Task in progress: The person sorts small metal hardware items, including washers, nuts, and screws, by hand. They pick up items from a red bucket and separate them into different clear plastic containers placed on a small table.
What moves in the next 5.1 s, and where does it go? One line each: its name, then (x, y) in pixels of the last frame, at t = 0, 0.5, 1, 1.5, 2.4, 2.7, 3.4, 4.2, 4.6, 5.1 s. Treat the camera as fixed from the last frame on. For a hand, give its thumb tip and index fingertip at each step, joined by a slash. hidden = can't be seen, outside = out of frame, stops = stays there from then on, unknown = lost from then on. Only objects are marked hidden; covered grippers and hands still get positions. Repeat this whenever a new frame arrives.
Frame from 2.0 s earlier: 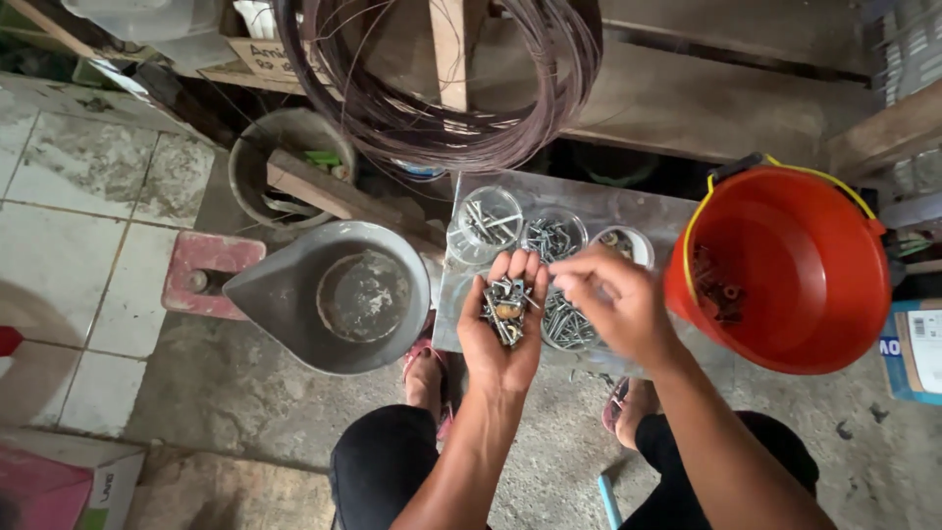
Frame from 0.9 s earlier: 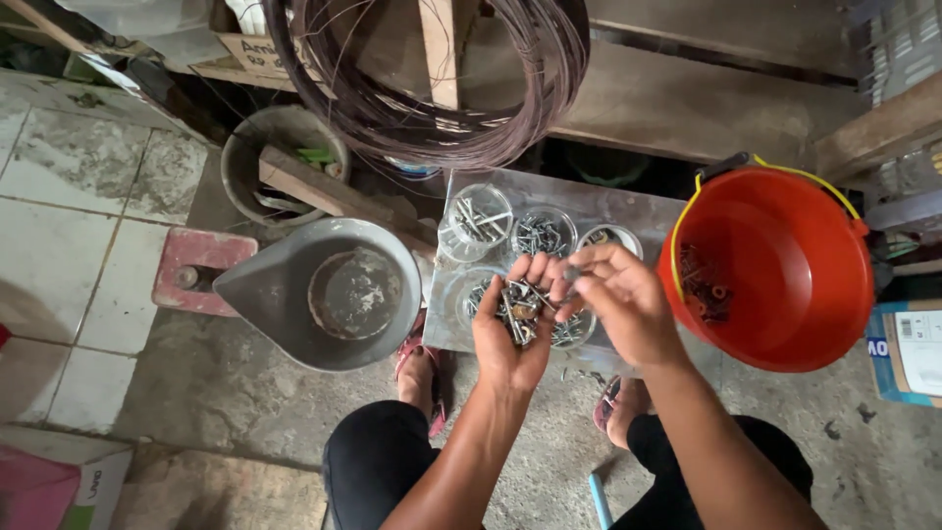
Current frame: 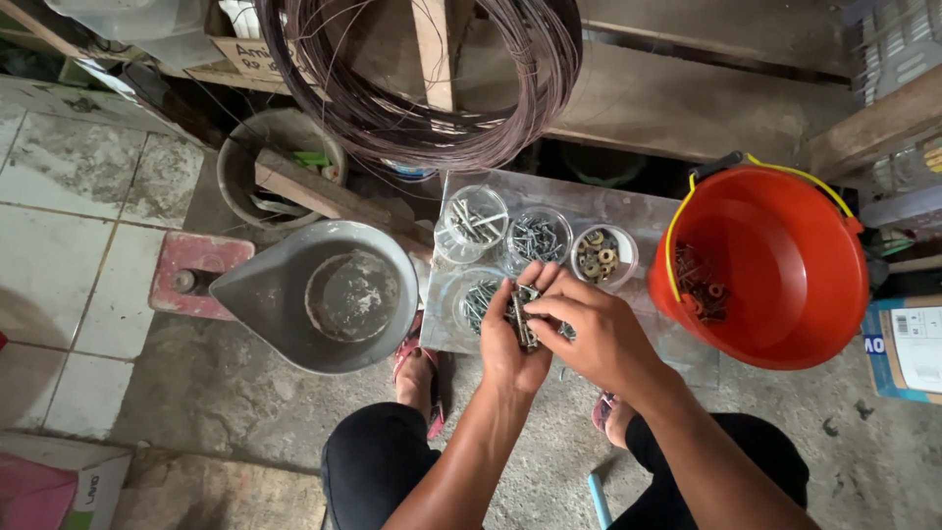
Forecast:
handful of mixed screws and washers: (523, 314) (524, 313) (524, 315) (524, 316) (521, 311) (522, 310) (521, 302) (463, 292) (457, 292) (432, 288)
left hand: (503, 284)/(533, 266) (504, 283)/(536, 265) (505, 283)/(537, 266) (504, 282)/(536, 264) (495, 278)/(526, 262) (494, 278)/(526, 259) (496, 278)/(527, 259) (432, 261)/(456, 237) (425, 260)/(447, 236) (399, 259)/(421, 230)
right hand: (530, 321)/(526, 309) (534, 318)/(532, 314) (541, 307)/(536, 303) (550, 313)/(545, 302) (633, 242)/(632, 234) (572, 301)/(567, 285) (519, 334)/(519, 322) (589, 328)/(597, 325) (578, 327)/(579, 323) (538, 266)/(539, 259)

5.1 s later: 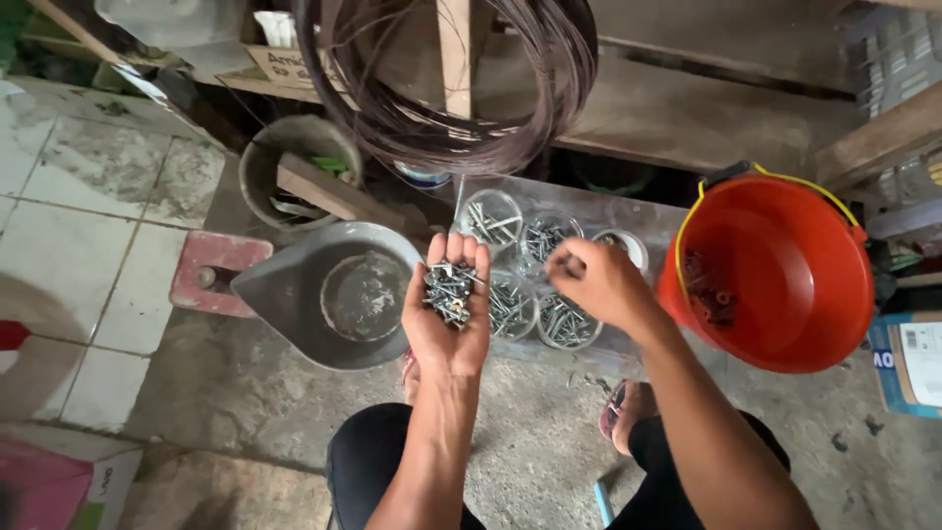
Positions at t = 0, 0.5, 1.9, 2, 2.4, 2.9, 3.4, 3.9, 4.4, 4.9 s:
handful of mixed screws and washers: (447, 291) (449, 293) (529, 312) (534, 317) (537, 320) (537, 321) (520, 312) stops
left hand: (417, 262)/(438, 234) (418, 263)/(439, 237) (501, 279)/(530, 259) (507, 283)/(536, 263) (512, 287)/(543, 269) (509, 288)/(539, 272) (492, 281)/(521, 262) (502, 286)/(532, 268) stops
right hand: (551, 273)/(552, 266) (575, 250)/(555, 205) (580, 319)/(573, 295) (568, 323)/(563, 295) (573, 312)/(568, 300) (594, 299)/(588, 288) (592, 318)/(589, 310) (540, 355)/(538, 332) (560, 335)/(552, 328) (571, 334)/(566, 321)

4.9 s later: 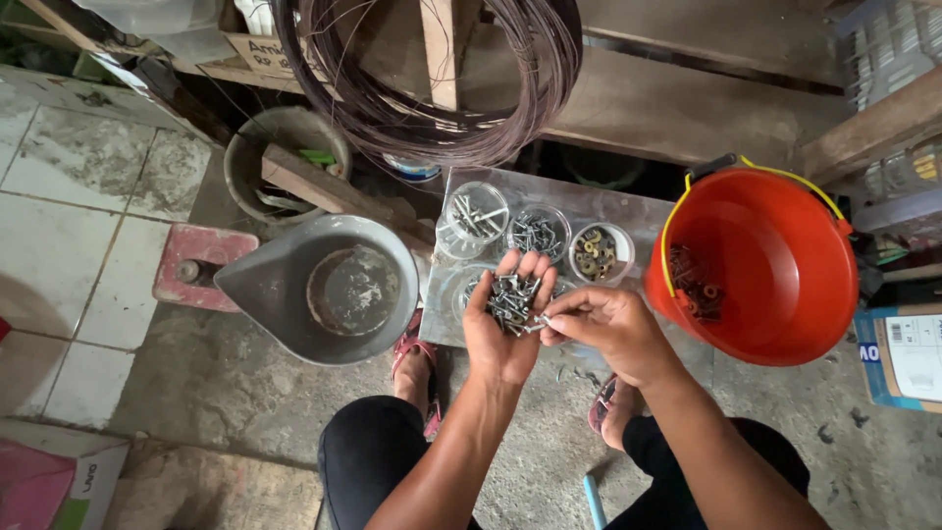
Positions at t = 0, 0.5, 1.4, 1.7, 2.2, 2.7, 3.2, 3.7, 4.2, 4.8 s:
handful of mixed screws and washers: (511, 300) (462, 284) (476, 290) (506, 293) (518, 298) (519, 299) (522, 302) (525, 302) (516, 300) (503, 295)
silver screw: (534, 327) (596, 266) hidden hidden hidden hidden hidden hidden hidden hidden
left hand: (485, 271)/(512, 252) (431, 255)/(455, 231) (444, 263)/(470, 238) (478, 265)/(506, 243) (492, 269)/(521, 248) (491, 268)/(521, 249) (496, 271)/(527, 252) (500, 274)/(532, 257) (490, 269)/(519, 251) (475, 265)/(504, 244)
right hand: (555, 322)/(550, 310) (606, 275)/(608, 263) (598, 235)/(580, 227) (534, 320)/(529, 293) (561, 297)/(552, 290) (542, 314)/(541, 300) (540, 312)/(537, 307) (536, 322)/(532, 318) (603, 262)/(605, 258) (606, 301)/(571, 245)

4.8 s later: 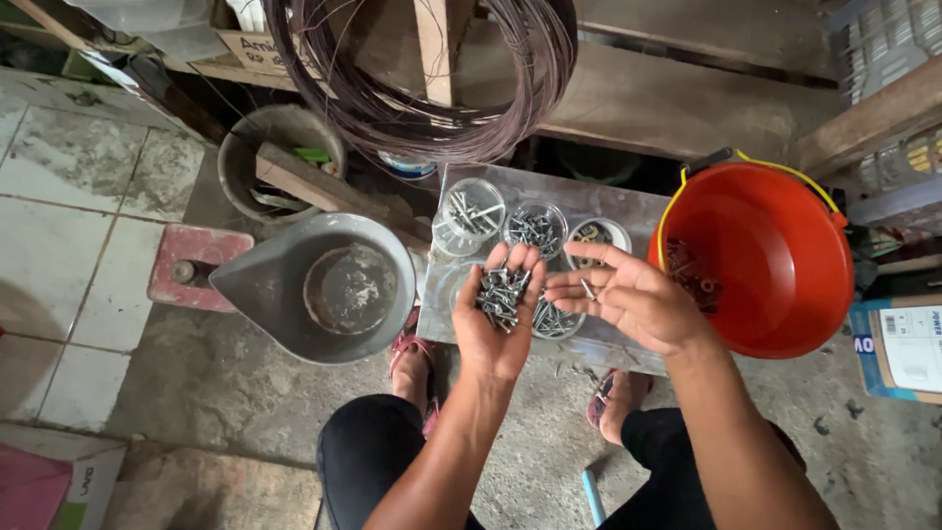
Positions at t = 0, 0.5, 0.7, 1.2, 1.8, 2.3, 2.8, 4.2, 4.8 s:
handful of mixed screws and washers: (500, 296) (499, 295) (496, 295) (490, 294) (503, 300) (512, 295) (518, 299) (476, 286) (544, 297)
left hand: (472, 266)/(501, 245) (470, 265)/(498, 243) (468, 265)/(495, 243) (461, 265)/(488, 244) (476, 271)/(505, 249) (486, 272)/(515, 252) (492, 273)/(520, 252) (445, 260)/(471, 234) (511, 272)/(558, 252)
right hand: (603, 301)/(568, 246) (582, 302)/(572, 269) (580, 297)/(580, 286) (565, 268)/(563, 255) (526, 333)/(522, 309) (527, 321)/(522, 309) (543, 315)/(540, 305) (533, 272)/(529, 250) (594, 274)/(567, 261)

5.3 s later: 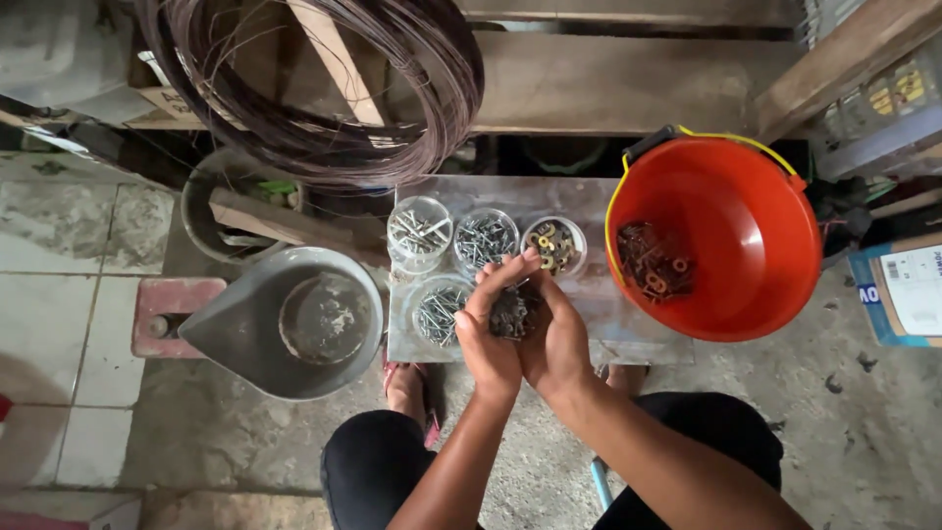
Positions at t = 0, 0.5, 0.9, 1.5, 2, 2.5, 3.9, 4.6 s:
handful of mixed screws and washers: (511, 314) (520, 316) (516, 322) (521, 325) (525, 329) (531, 336) (524, 301) (504, 319)
left hand: (449, 317)/(524, 259) (476, 338)/(532, 255) (488, 348)/(520, 249) (475, 335)/(472, 238) (500, 349)/(501, 246) (531, 368)/(541, 263) (451, 288)/(466, 263) (477, 279)/(501, 265)
right hand: (545, 270)/(512, 258) (537, 276)/(503, 266) (479, 359)/(485, 277) (534, 284)/(510, 288) (490, 352)/(496, 303) (538, 330)/(490, 290) (577, 262)/(512, 268) (573, 261)/(536, 244)

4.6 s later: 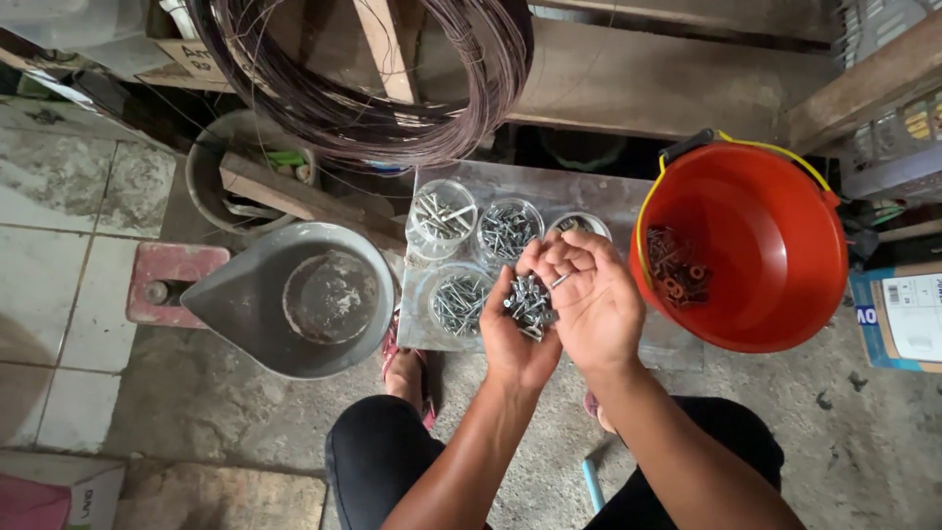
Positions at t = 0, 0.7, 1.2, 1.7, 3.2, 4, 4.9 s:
handful of mixed screws and washers: (528, 305) (514, 303) (504, 301) (501, 300) (485, 299) stops
left hand: (504, 262)/(530, 250) (492, 267)/(519, 238) (483, 268)/(510, 239) (479, 269)/(507, 239) (460, 267)/(485, 239) stops
right hand: (605, 252)/(569, 231) (553, 296)/(545, 274) (532, 310)/(531, 302) (528, 321)/(524, 315) (574, 255)/(577, 254) (495, 333)/(503, 296) (529, 313)/(524, 299)

